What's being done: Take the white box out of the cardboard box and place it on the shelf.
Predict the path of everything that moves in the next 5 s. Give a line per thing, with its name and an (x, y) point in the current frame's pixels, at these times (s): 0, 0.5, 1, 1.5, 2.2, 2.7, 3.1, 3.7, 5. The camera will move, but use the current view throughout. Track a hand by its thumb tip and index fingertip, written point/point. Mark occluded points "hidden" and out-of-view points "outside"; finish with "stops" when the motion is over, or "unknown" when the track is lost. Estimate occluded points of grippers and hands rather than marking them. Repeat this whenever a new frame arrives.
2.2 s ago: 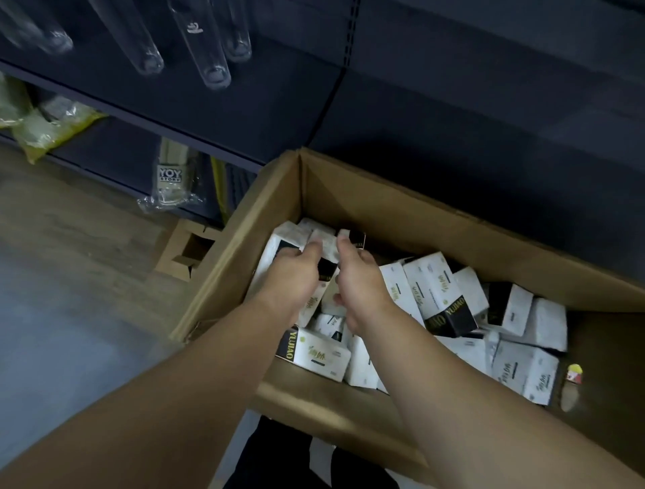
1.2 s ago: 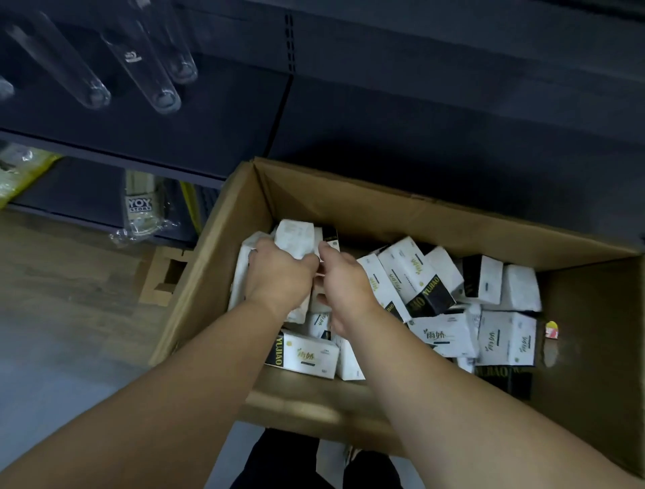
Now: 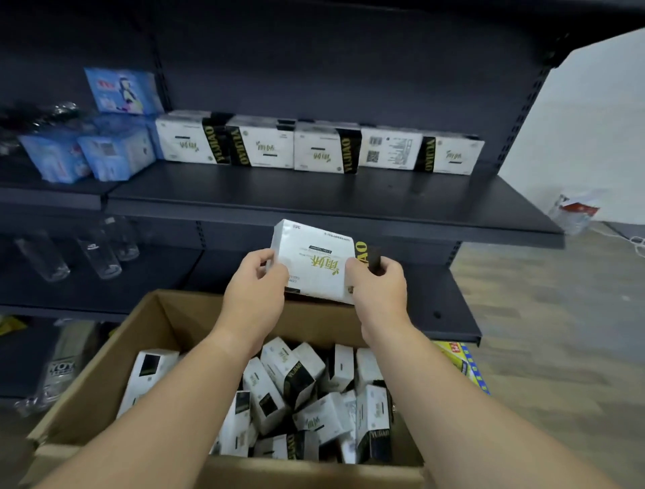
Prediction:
white and black tissue pack: (321, 262) (342, 212) (387, 188) (409, 172) (394, 166) (388, 159) (389, 158) (394, 151) (390, 157)
left hand: (279, 266)/(278, 249) (299, 208)/(300, 193) (350, 175)/(356, 169) (386, 162)/(390, 161) (372, 157)/(374, 160) (372, 153)/(371, 155) (377, 147)/(373, 154) (384, 132)/(382, 143) (322, 267)/(323, 278)
right hand: (350, 261)/(362, 258) (370, 206)/(392, 197) (416, 179)/(434, 171) (438, 167)/(451, 159) (422, 162)/(424, 159) (414, 157)/(419, 150) (413, 155)/(414, 152) (427, 126)/(418, 143) (360, 263)/(354, 274)

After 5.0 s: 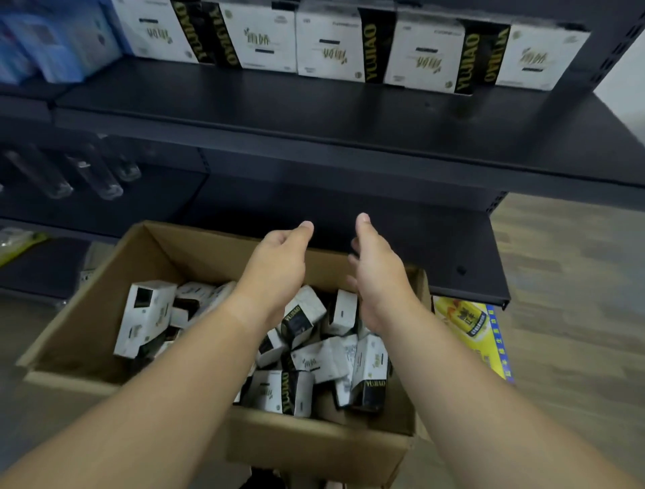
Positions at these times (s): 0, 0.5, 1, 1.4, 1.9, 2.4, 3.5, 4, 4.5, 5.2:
white and black tissue pack: (144, 318) (144, 318) (144, 318) (152, 291) (161, 294) (161, 282) (261, 260) (351, 248) (435, 198) (522, 124)
left hand: (307, 217)/(308, 232) (229, 234)/(232, 243) (134, 260)/(141, 269) (139, 274)/(134, 284) (150, 273)/(138, 281) (158, 271)/(134, 272) (213, 233)/(212, 236) (287, 257)/(281, 270) (365, 186)/(373, 195) (469, 103)/(473, 82)
right hand: (360, 216)/(357, 225) (273, 231)/(283, 244) (164, 237)/(180, 251) (147, 260)/(164, 276) (155, 268)/(145, 283) (146, 246)/(150, 272) (281, 254)/(300, 273) (395, 250)/(428, 250) (483, 194)/(528, 186) (588, 106)/(635, 100)

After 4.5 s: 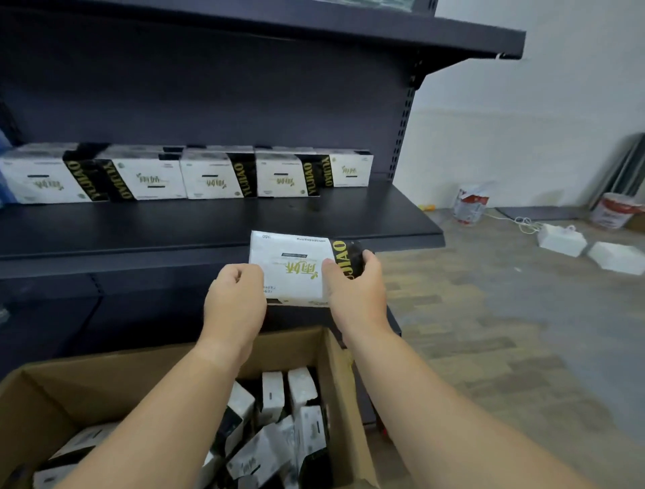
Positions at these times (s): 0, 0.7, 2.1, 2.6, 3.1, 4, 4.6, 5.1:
white and black tissue pack: (302, 269) (343, 212) (352, 179) (349, 174) (354, 171) (344, 175) stops
left hand: (249, 273)/(257, 277) (304, 210)/(304, 198) (327, 178)/(328, 178) (328, 174)/(329, 175) (333, 156)/(330, 169) (166, 185)/(169, 192) (57, 252)/(66, 262) (58, 339)/(64, 355)
right hand: (323, 261)/(348, 251) (364, 203)/(388, 196) (371, 181)/(378, 176) (366, 179)/(375, 174) (370, 165)/(372, 167) (238, 184)/(238, 194) (131, 245)/(131, 258) (138, 319)/(139, 338)

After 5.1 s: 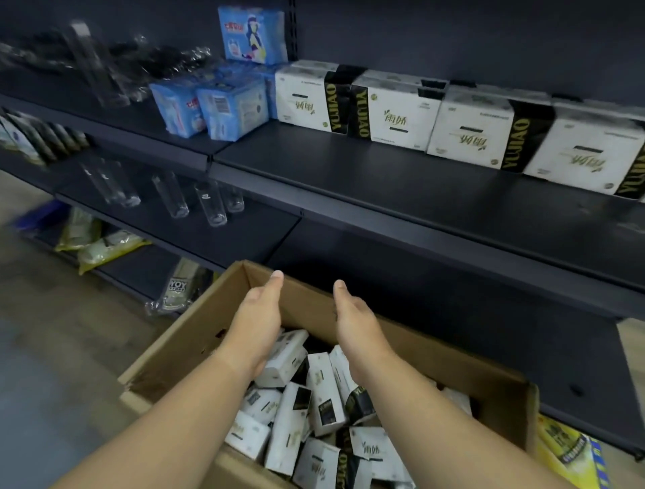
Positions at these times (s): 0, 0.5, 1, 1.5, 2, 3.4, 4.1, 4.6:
white and black tissue pack: (245, 436) (245, 436) (245, 436) (236, 435) (252, 405) (360, 189) (299, 113) (307, 113)
left hand: (277, 271)/(274, 280) (259, 304)/(259, 322) (246, 342)/(236, 361) (233, 376)/(221, 390) (242, 348)/(234, 364) (288, 115)/(300, 158) (249, 65)/(259, 78) (271, 73)/(267, 83)
right hand: (341, 280)/(333, 296) (315, 318)/(310, 339) (283, 363)/(281, 391) (269, 387)/(271, 417) (287, 373)/(282, 392) (418, 174)/(415, 149) (312, 97)/(329, 88) (304, 82)/(327, 88)

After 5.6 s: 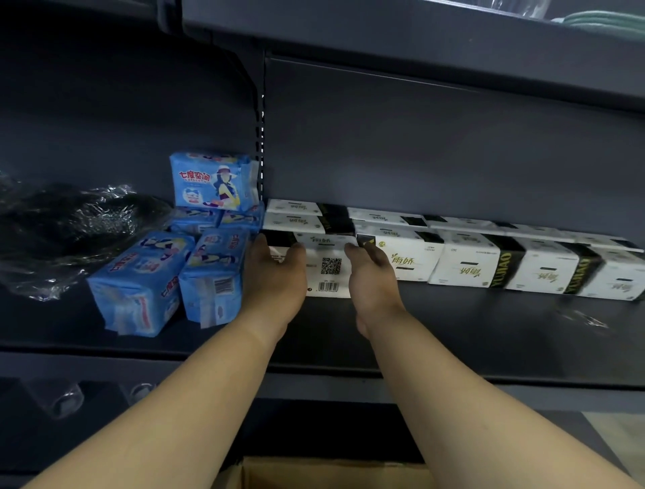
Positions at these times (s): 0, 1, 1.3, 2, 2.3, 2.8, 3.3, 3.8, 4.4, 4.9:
white and black tissue pack: (314, 265) (298, 264) stops
left hand: (297, 241)/(285, 228) (416, 326)/(375, 307) (532, 430)/(451, 391) outside outside outside outside outside outside outside
right hand: (346, 246)/(352, 237) (497, 331)/(471, 321) (619, 423)/(567, 393) outside outside outside outside outside outside outside

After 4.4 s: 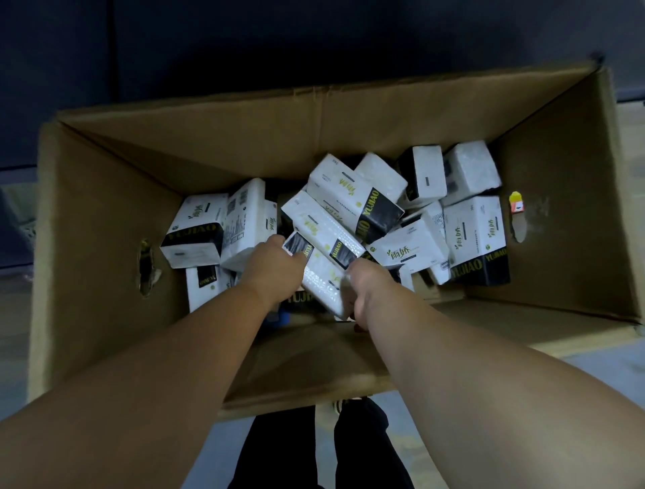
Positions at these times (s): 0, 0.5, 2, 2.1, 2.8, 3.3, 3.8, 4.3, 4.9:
white and black tissue pack: (321, 277) (340, 255) hidden hidden hidden hidden hidden hidden hidden
left hand: (300, 248)/(286, 243) (299, 208)/(282, 202) unknown
right hand: (350, 267)/(343, 270) (399, 218)/(391, 228) unknown

